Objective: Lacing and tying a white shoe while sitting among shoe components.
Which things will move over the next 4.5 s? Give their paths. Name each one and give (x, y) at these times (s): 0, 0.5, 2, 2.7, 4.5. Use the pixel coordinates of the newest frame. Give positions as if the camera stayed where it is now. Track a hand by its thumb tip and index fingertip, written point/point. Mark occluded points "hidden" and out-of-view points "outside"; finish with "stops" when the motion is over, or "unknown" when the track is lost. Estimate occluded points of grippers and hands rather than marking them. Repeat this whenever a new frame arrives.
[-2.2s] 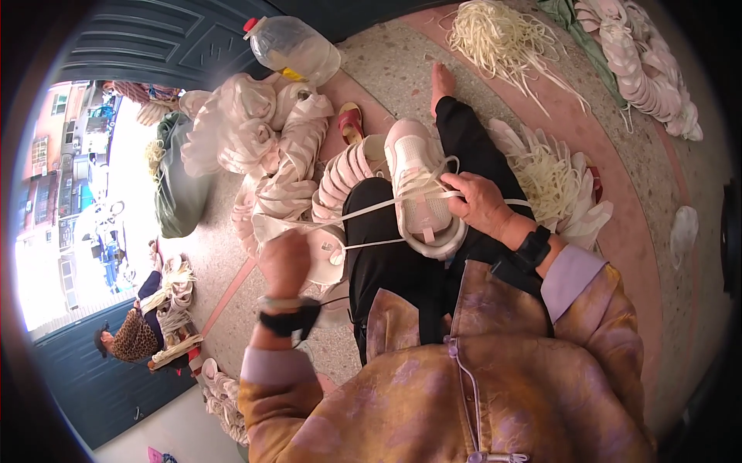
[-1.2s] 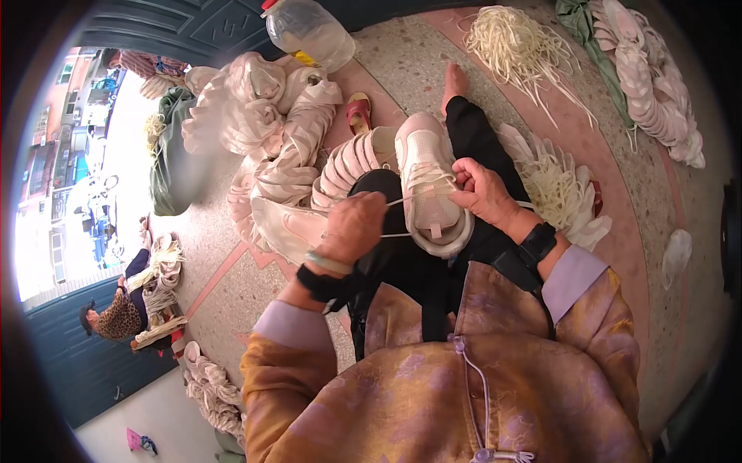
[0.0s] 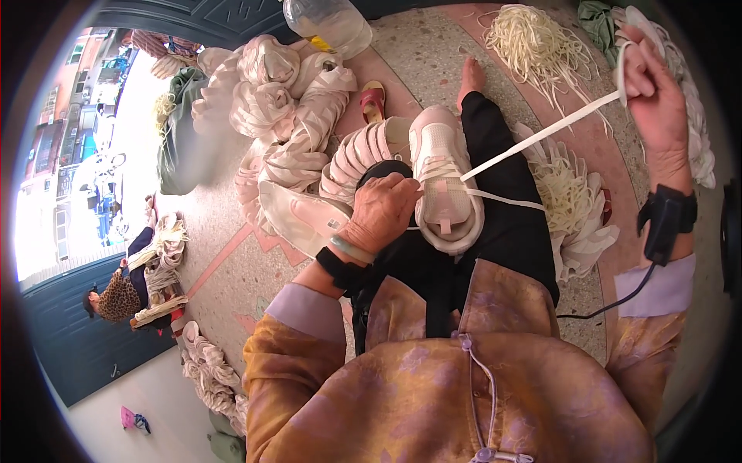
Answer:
flat white shoelace: (464, 177) (470, 175) (446, 173) (441, 170) (435, 182)
left hand: (417, 195)/(415, 189) (431, 199)/(429, 189) (427, 195)/(431, 191) (424, 195)/(429, 190) (278, 194)/(269, 178)
right hand: (646, 49)/(618, 25) (656, 47)/(641, 26) (464, 195)/(463, 190) (456, 188)/(456, 186) (475, 182)/(471, 173)

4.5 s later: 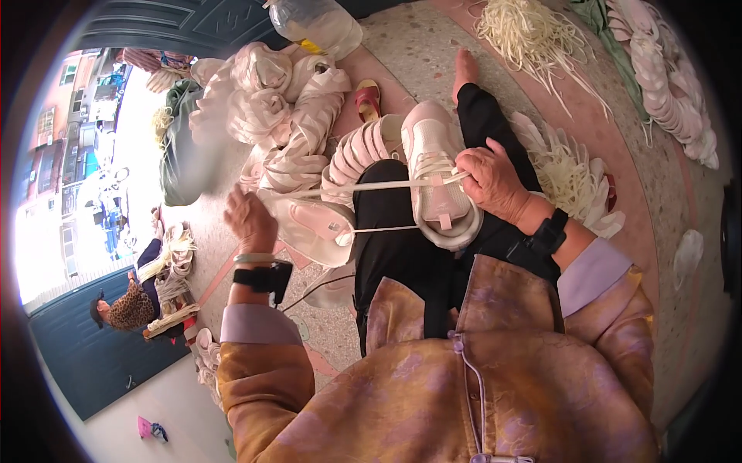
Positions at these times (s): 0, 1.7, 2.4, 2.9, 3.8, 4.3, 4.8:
left hand: (273, 203)/(263, 188) (248, 218)/(249, 217) (396, 207)/(395, 220) (397, 170)/(395, 182) (401, 184)/(402, 189) (400, 185)/(402, 188) (404, 178)/(404, 177)
right hand: (467, 176)/(462, 168) (630, 176)/(626, 165) (497, 193)/(496, 204) (469, 165)/(466, 166) (470, 172)/(470, 169) (465, 174)/(469, 168) (463, 183)/(479, 179)

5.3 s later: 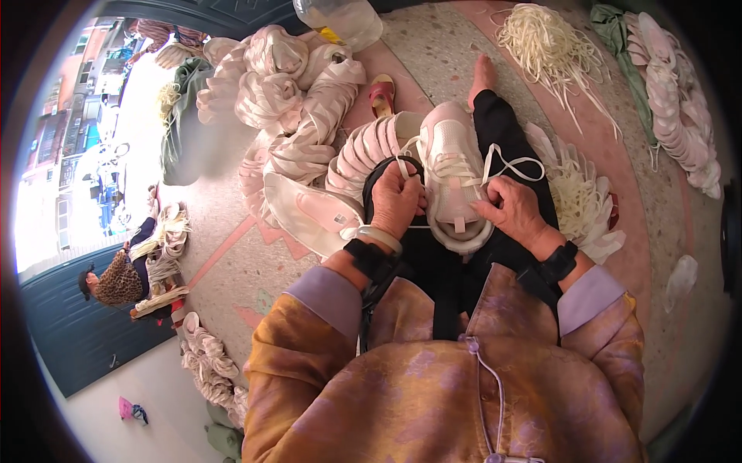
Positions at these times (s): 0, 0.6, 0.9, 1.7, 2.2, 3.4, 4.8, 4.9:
flat white shoelace: (453, 172) (453, 172) (454, 172) (451, 169) (453, 165) (467, 182) (459, 187) (454, 190)
left hand: (418, 177)/(417, 171) (422, 180)/(422, 172) (426, 184)/(427, 177) (439, 203)/(425, 186) (432, 201)/(431, 196) (451, 190)/(452, 186) (398, 219)/(393, 222) (345, 241)/(341, 245)
right hand: (476, 205)/(497, 200) (476, 205)/(496, 199) (476, 205)/(496, 199) (464, 195)/(468, 193) (441, 189)/(444, 189) (509, 218)/(513, 192) (491, 203)/(490, 174) (490, 204)/(489, 175)

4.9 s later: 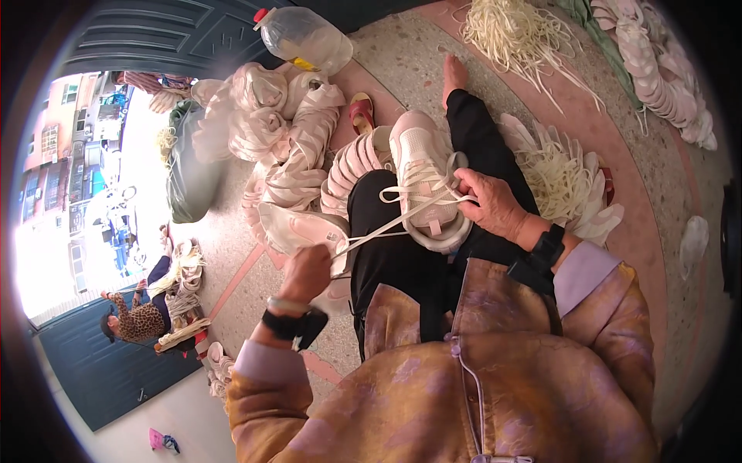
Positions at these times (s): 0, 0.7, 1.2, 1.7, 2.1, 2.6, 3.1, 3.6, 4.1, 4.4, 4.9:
left hand: (335, 257)/(332, 261) (382, 192)/(383, 180) (401, 193)/(400, 188) (407, 218)/(394, 216) (368, 236)/(359, 243) (361, 241)/(358, 242) (331, 236)/(331, 230) (297, 256)/(293, 260) (377, 238)/(375, 252) (399, 213)/(399, 218) (395, 210)/(396, 217)
right hand: (465, 202)/(459, 174) (469, 206)/(468, 192) (513, 197)/(515, 198) (464, 171)/(456, 163) (458, 173)/(455, 171) (464, 184)/(465, 173) (497, 190)/(497, 185) (564, 201)/(567, 196) (540, 165)/(541, 176) (476, 190)/(480, 202) (464, 190)/(462, 189)

